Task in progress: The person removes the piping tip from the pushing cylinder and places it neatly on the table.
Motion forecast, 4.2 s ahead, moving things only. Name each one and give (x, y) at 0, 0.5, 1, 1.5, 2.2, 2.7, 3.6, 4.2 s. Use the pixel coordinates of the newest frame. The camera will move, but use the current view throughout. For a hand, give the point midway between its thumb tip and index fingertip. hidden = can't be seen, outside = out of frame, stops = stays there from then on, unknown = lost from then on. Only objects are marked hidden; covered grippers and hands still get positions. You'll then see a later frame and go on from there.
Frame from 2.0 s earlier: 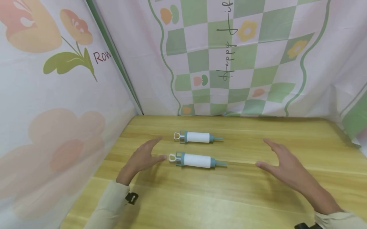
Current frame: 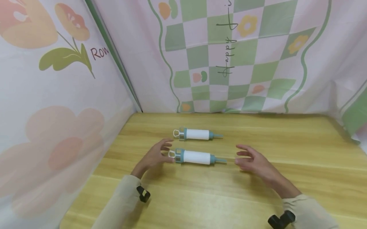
white piping cylinder with plunger: (193, 157) (193, 157) (193, 157) (193, 157) (193, 157) (193, 158) (195, 153) (199, 151)
teal screw collar: (213, 159) (213, 159) (213, 159) (213, 159) (212, 160) (212, 160) (215, 155) (220, 153)
long teal piping tip: (221, 160) (221, 160) (221, 160) (221, 160) (220, 161) (220, 161) (224, 155) (230, 154)
left hand: (181, 150) (184, 152) (186, 152) (188, 153) (190, 154) (191, 156) (192, 150) (195, 149)
right hand: (244, 152) (237, 154) (231, 156) (227, 157) (221, 157) (220, 159) (223, 153) (229, 151)

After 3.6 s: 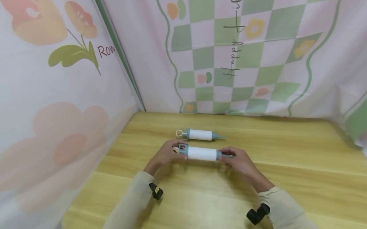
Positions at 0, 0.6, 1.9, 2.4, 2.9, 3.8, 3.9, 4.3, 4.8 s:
teal screw collar: (219, 155) (224, 154) (227, 154) stops
long teal piping tip: (228, 156) (234, 155) (238, 155) (236, 156) (237, 154) (241, 155) (240, 155) (237, 155) (240, 156)
right hand: (226, 154) (233, 152) (236, 151) (233, 153) (235, 151) stops

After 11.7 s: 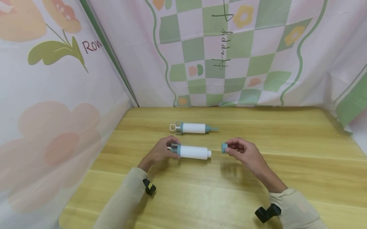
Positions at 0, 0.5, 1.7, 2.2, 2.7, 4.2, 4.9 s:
white piping cylinder with plunger: (190, 152) (190, 153) (180, 151) stops
left hand: (188, 151) (188, 152) (186, 139) (198, 140) (210, 143) (226, 150) (225, 150)

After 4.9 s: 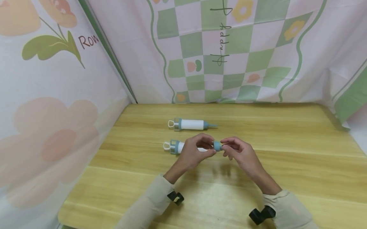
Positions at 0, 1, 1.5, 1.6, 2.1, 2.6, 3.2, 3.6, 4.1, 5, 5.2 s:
long teal piping tip: hidden (218, 146) (219, 147) (219, 147) (219, 147) (218, 147) (210, 147) stops

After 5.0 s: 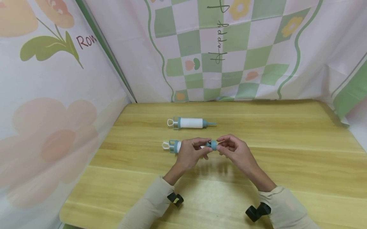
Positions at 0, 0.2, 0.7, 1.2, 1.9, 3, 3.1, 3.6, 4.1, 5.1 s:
teal screw collar: (214, 145) (214, 145) (214, 146) (215, 146) (220, 145) (236, 143) (238, 144) (244, 146) (245, 146) (249, 151)
long teal piping tip: (209, 144) (209, 144) (210, 145) (210, 145) (212, 145) (219, 145) (220, 146) (226, 146) (226, 147) (235, 152)
left hand: (220, 144) (220, 145) (221, 145) (221, 145) (217, 145) (223, 147) (224, 147) (228, 148) (228, 150) (237, 153)
right hand: (225, 144) (224, 144) (224, 144) (225, 144) (229, 143) (245, 142) (247, 142) (253, 144) (253, 144) (256, 151)

